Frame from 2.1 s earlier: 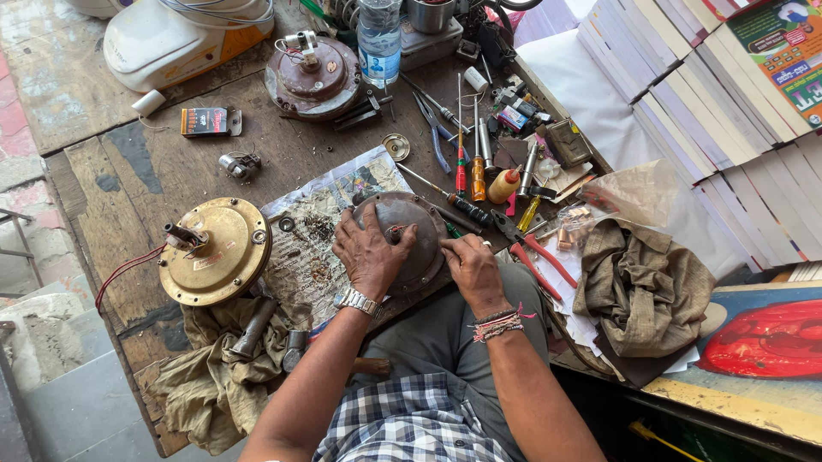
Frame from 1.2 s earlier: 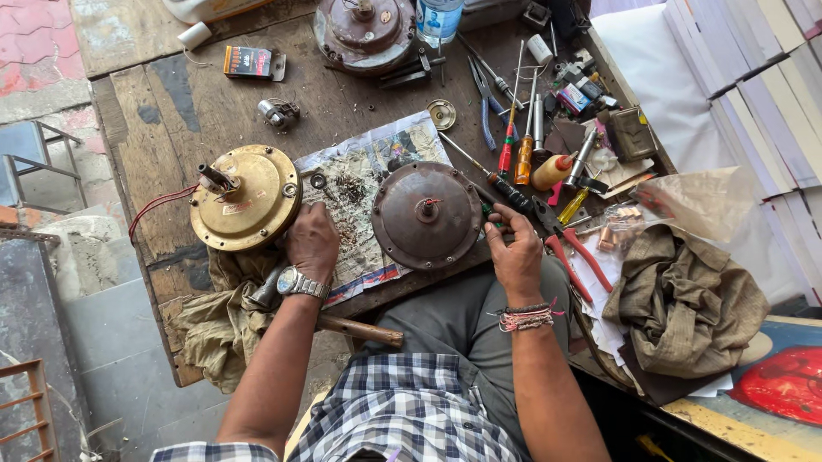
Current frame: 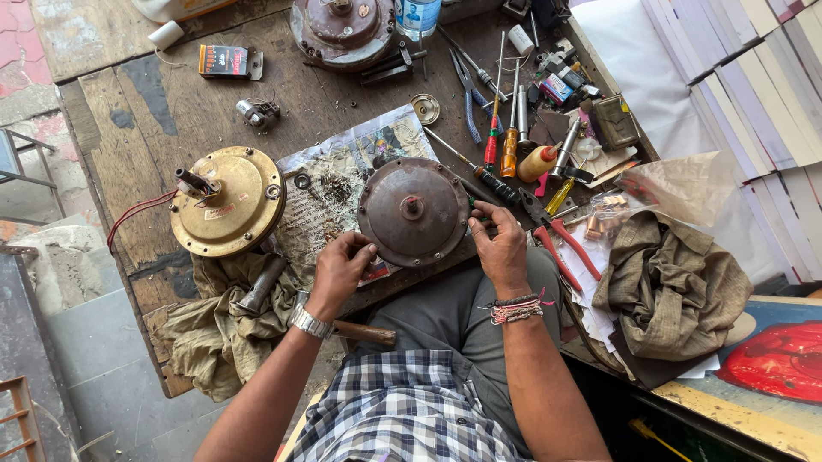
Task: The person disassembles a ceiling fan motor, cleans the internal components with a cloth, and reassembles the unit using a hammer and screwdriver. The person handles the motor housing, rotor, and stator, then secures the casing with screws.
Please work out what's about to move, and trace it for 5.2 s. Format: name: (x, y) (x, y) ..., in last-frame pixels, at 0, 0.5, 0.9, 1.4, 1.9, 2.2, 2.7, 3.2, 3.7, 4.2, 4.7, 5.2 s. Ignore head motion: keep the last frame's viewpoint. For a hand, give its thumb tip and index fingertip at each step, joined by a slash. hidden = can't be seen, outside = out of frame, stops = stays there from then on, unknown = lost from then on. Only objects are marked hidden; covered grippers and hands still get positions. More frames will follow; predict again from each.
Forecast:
left hand: (373, 247)/(372, 246) (380, 250)/(373, 246) (378, 253)/(376, 246) (378, 251)/(375, 242) (381, 252)/(376, 241) (381, 250)/(374, 244) (388, 257)/(381, 253) (387, 253)/(381, 250) (386, 259)/(380, 249) (388, 255)/(374, 254) (389, 253)/(378, 250) (362, 221)/(350, 197)
right hand: (471, 220)/(476, 203) (467, 221)/(472, 205) (464, 222)/(469, 207) (463, 221)/(469, 207) (463, 222)/(469, 207) (464, 221)/(468, 208) (463, 224)/(469, 207) (461, 224)/(467, 206) (463, 224)/(469, 206) (461, 223)/(468, 206) (461, 223)/(467, 206) (428, 272)/(433, 262)

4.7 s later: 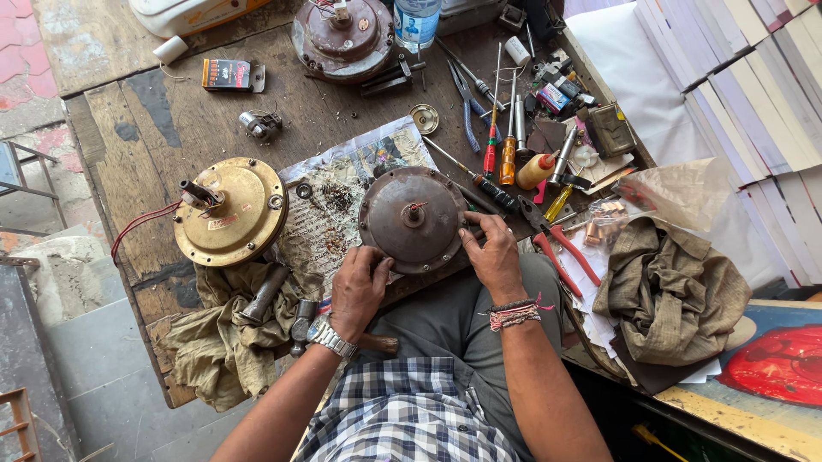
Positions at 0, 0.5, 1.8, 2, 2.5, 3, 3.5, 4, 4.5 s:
left hand: (389, 262)/(379, 259) (363, 231)/(351, 207) (338, 232)/(337, 237) (414, 260)/(411, 254) (440, 226)/(400, 177) (442, 228)/(407, 181) stops
right hand: (461, 231)/(467, 215) (429, 281)/(434, 271) (441, 247)/(445, 236) (423, 267)/(419, 247) (473, 186)/(475, 178) (458, 191)/(456, 182) stops

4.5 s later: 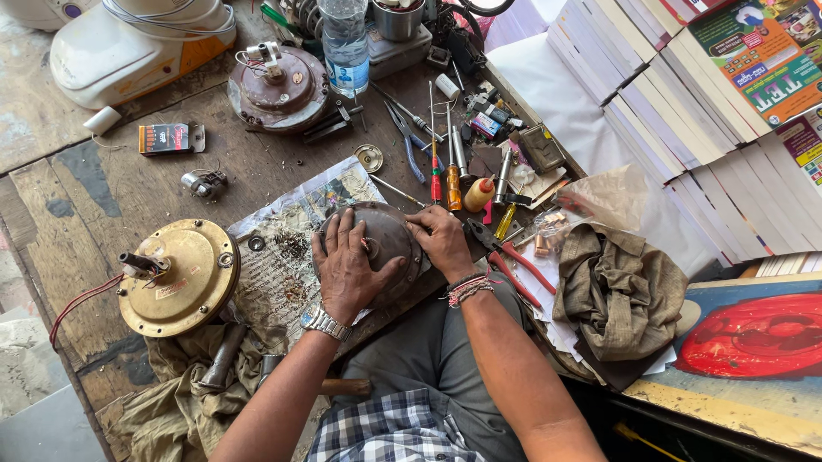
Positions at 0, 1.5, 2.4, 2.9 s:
hammer with wooden handle: (330, 386) (330, 386) (330, 370) (407, 357)
left hand: (400, 264)/(360, 221) (399, 262)/(361, 221) (400, 268)/(365, 222) (385, 282)/(382, 225)
right hand: (409, 226)/(408, 216) (462, 218)/(465, 210) (327, 398)/(322, 380) (415, 372)/(414, 350)

